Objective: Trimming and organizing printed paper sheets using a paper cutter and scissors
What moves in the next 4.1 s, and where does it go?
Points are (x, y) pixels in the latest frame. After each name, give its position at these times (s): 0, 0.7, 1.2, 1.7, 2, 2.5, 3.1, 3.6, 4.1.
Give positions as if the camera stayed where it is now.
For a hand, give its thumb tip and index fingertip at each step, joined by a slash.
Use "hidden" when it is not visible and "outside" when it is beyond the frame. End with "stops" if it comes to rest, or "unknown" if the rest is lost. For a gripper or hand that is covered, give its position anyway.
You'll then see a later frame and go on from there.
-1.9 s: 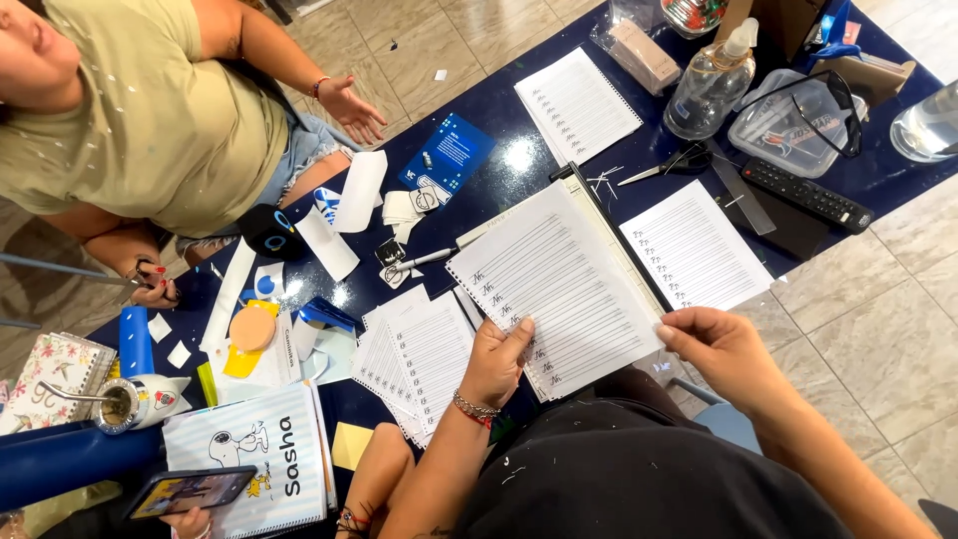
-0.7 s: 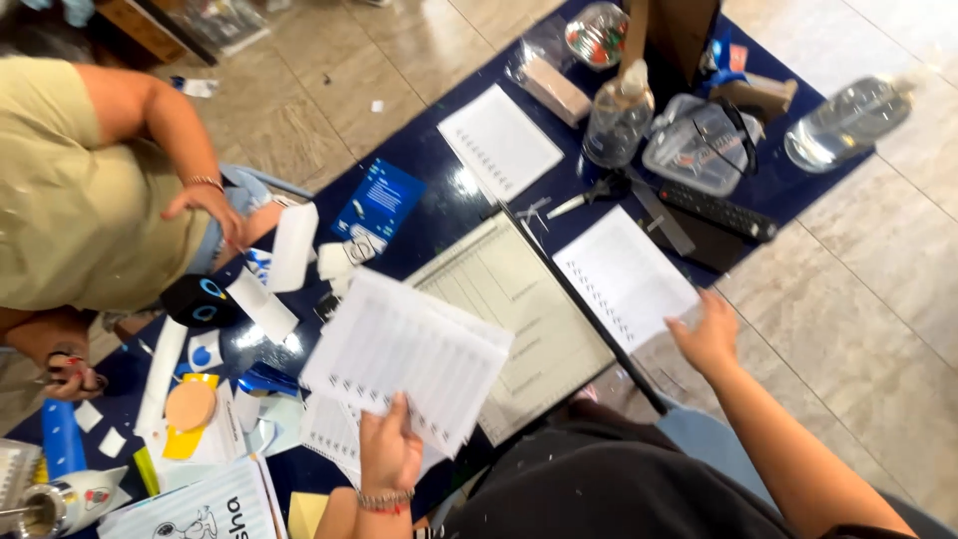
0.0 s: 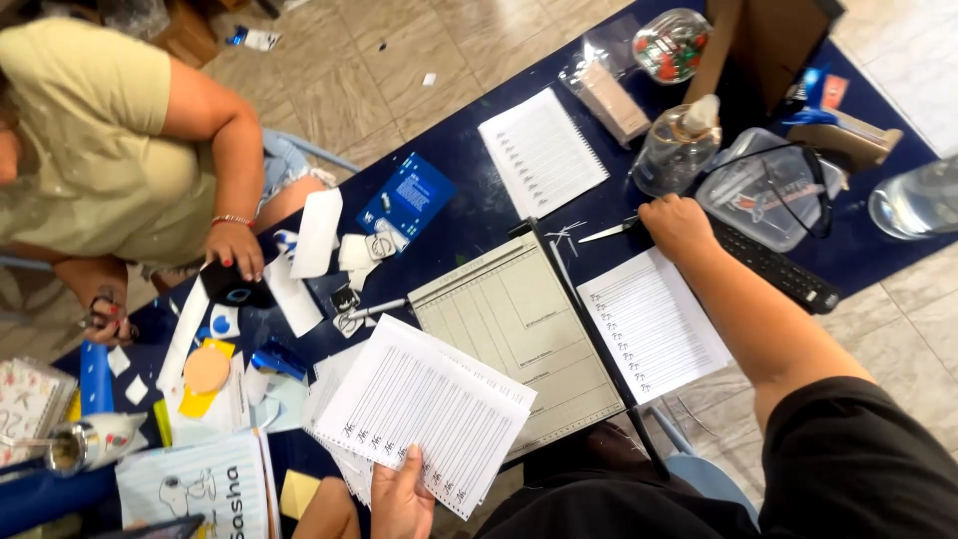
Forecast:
black-handled scissors: (626, 226) (656, 271) (680, 377) (704, 490) outside outside outside outside outside
bunch of lined sheets printed Nn: (424, 415) (441, 406) (432, 387) (459, 360) (463, 427) (469, 452) (477, 465) stops
left hand: (415, 447)/(411, 431) (419, 444)/(418, 405) (406, 426)/(406, 394) (416, 422)/(415, 404) (421, 478)/(427, 432) (423, 499)/(437, 460) (426, 516)/(431, 458) stops
right hand: (657, 222)/(653, 221) (668, 291)/(661, 255) unknown

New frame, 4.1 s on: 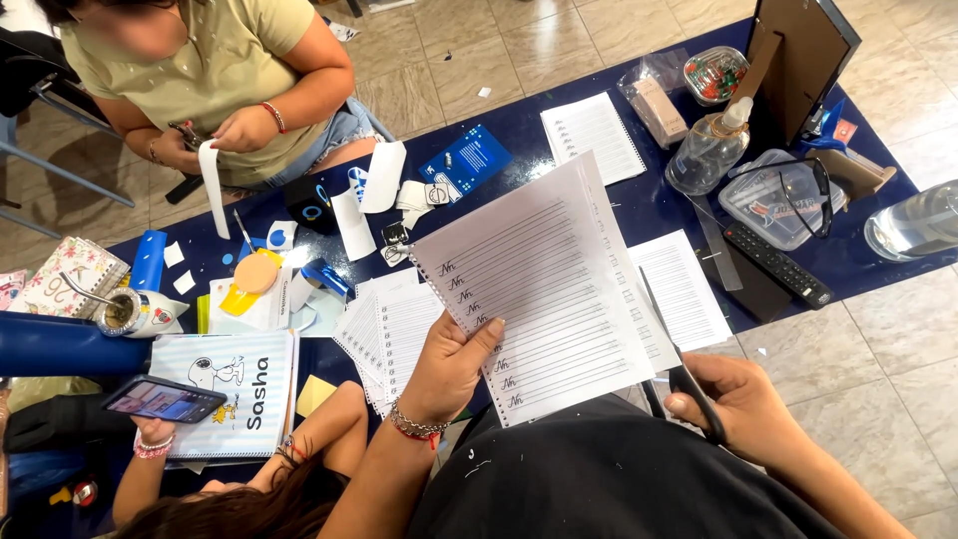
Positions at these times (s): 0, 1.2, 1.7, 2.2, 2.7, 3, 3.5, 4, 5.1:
black-handled scissors: (678, 367) (673, 369) (679, 370) (675, 365) (672, 361) (672, 361) (648, 254) (626, 220) (631, 220)
bunch of lined sheets printed Nn: (542, 287) (537, 284) (541, 285) (543, 286) (543, 284) (541, 284) (517, 277) (538, 239) (590, 138)
left hand: (500, 321)/(506, 285) (497, 315)/(509, 319) (499, 317)/(506, 281) (500, 317)/(504, 283) (494, 318)/(499, 287) (495, 316)/(501, 284) (488, 296)/(495, 273) (525, 256)/(527, 238) (570, 266)/(573, 263)
right hand: (663, 396)/(682, 410) (655, 391)/(679, 404) (655, 387)/(649, 384) (636, 380)/(635, 342) (630, 371)/(633, 334) (630, 373)/(635, 341) (631, 272)/(653, 269) (638, 247)/(637, 220) (602, 189)/(599, 161)

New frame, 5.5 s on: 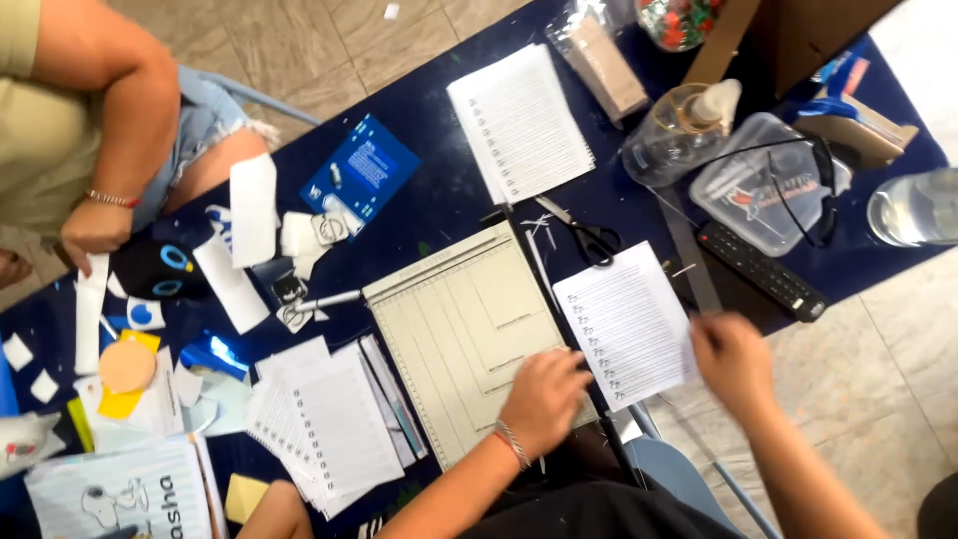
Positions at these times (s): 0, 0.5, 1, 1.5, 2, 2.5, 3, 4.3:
bunch of lined sheets printed Pp: (627, 325) (632, 326) (627, 326) (655, 347) (507, 368) (489, 386) (479, 369) outside
left hand: (585, 393)/(590, 377) (635, 412)/(601, 357) (627, 392)/(585, 378) (608, 358)/(601, 329) (452, 376)/(449, 374) (445, 408)/(445, 399) (446, 394)/(446, 387) outside/(317, 516)
right hand: (696, 330)/(697, 328) (673, 368)/(701, 349) (656, 361)/(699, 336) (702, 395)/(714, 366) (556, 372)/(563, 346) (520, 385)/(531, 354) (521, 365)/(527, 347) outside

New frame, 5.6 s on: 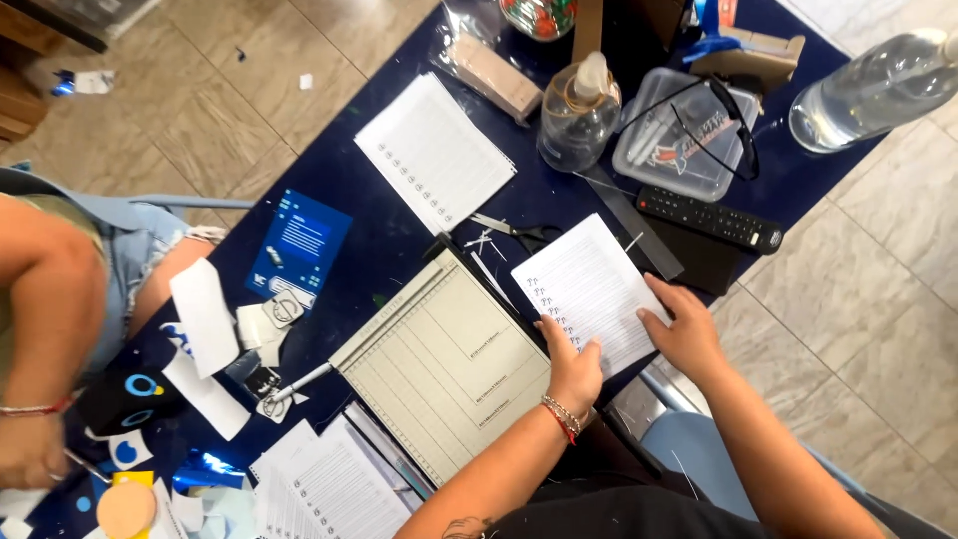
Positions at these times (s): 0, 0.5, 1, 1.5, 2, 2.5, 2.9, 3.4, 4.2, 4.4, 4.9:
bunch of lined sheets printed Pp: (590, 295) (587, 295) (586, 295) (584, 295) (583, 296) (589, 295) (613, 291) (619, 277) (589, 271) (505, 334) (474, 458)
lined sheet printed Oo: (434, 153) (434, 153) (434, 153) (434, 153) (434, 153) (434, 153) (434, 153) (436, 146) (380, 248) (414, 371) (474, 458)
left hand: (594, 345)/(544, 318) (590, 341)/(542, 322) (590, 342)/(543, 321) (589, 342)/(542, 320) (585, 345)/(541, 322) (590, 338)/(546, 317) (500, 265)/(500, 252) (459, 228)/(451, 180) (440, 293)/(436, 309) (506, 414)/(505, 423) (415, 442)/(425, 432)
right hand: (642, 312)/(648, 277) (650, 308)/(648, 289) (658, 304)/(652, 290) (643, 308)/(646, 292) (637, 313)/(636, 296) (636, 323)/(642, 300) (666, 298)/(672, 276) (669, 288)/(679, 265) (659, 292)/(631, 278) (580, 391)/(537, 345) (525, 443)/(509, 446)

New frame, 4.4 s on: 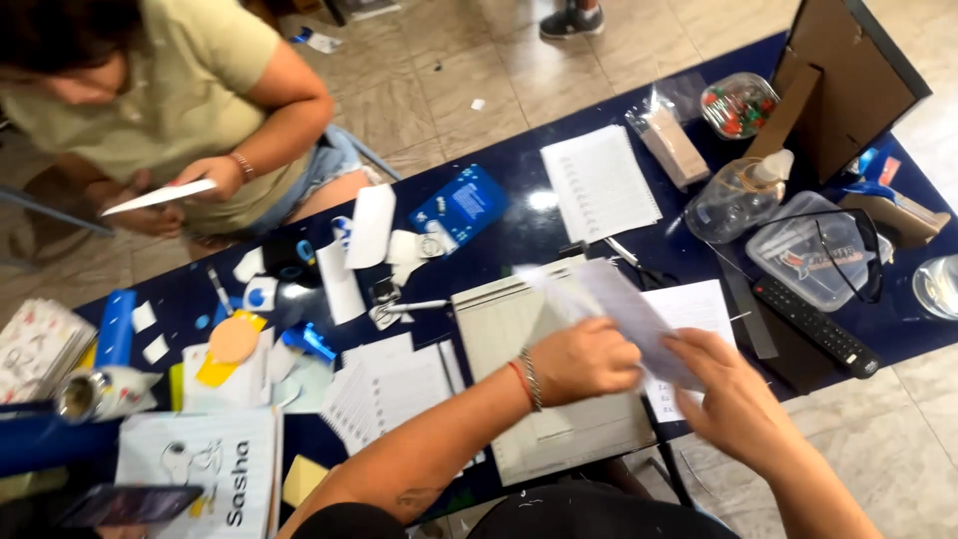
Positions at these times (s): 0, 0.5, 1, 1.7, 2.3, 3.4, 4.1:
bunch of lined sheets printed Pp: (636, 322) (567, 409) (559, 389) (558, 398) (555, 379) (570, 375) (566, 367)
lined sheet printed Oo: (576, 304) (566, 411) (558, 391) (557, 399) (554, 380) (569, 377) (568, 367)
left hand: (635, 366)/(628, 375) (521, 376)/(552, 359) (518, 380)/(514, 367) (501, 404)/(500, 393) (507, 387)/(511, 381) (497, 382)/(492, 365) (545, 380)/(547, 367)
right hand: (681, 393)/(663, 339) (613, 417)/(596, 415) (620, 401)/(602, 396) (602, 398)/(623, 358) (587, 380)/(592, 365) (599, 412)/(611, 385) (715, 400)/(762, 404)

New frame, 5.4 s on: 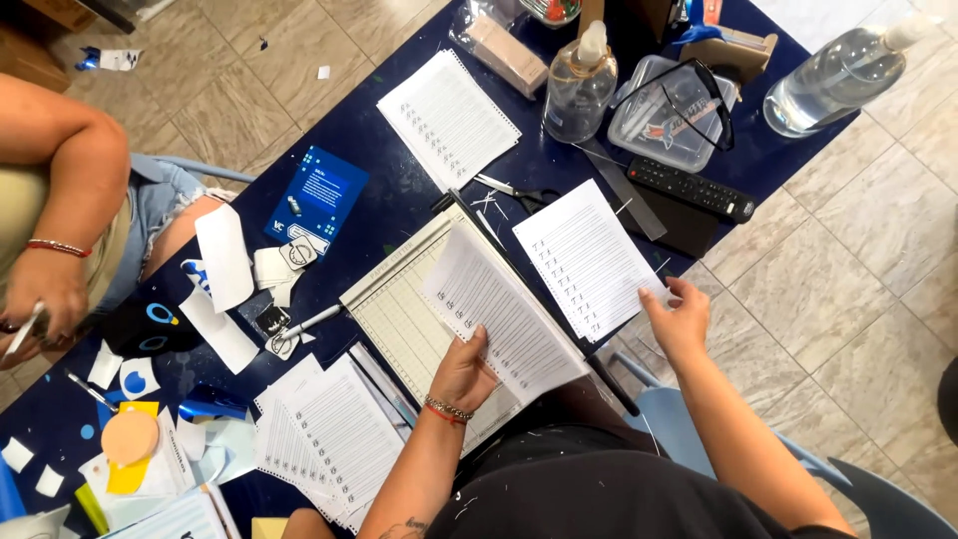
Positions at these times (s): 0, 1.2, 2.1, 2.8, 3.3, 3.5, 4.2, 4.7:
bunch of lined sheets printed Pp: (501, 314) (488, 312) (459, 348) (466, 348) (466, 346) (464, 350) (468, 343) (455, 341)
lined sheet printed Oo: (501, 314) (488, 312) (459, 348) (466, 348) (466, 346) (464, 350) (468, 343) (455, 341)
left hand: (487, 327)/(493, 307) (480, 323)/(492, 305) (421, 375)/(409, 363) (427, 382)/(424, 370) (435, 375)/(429, 370) (435, 375)/(431, 372) (429, 376)/(418, 367) (434, 373)/(427, 351)
right hand: (640, 292)/(668, 282) (544, 422)/(560, 347) (507, 331)/(497, 323) (502, 340)/(502, 313) (499, 339)/(500, 313) (498, 340)/(501, 320) (514, 349)/(518, 320) (493, 371)/(502, 340)

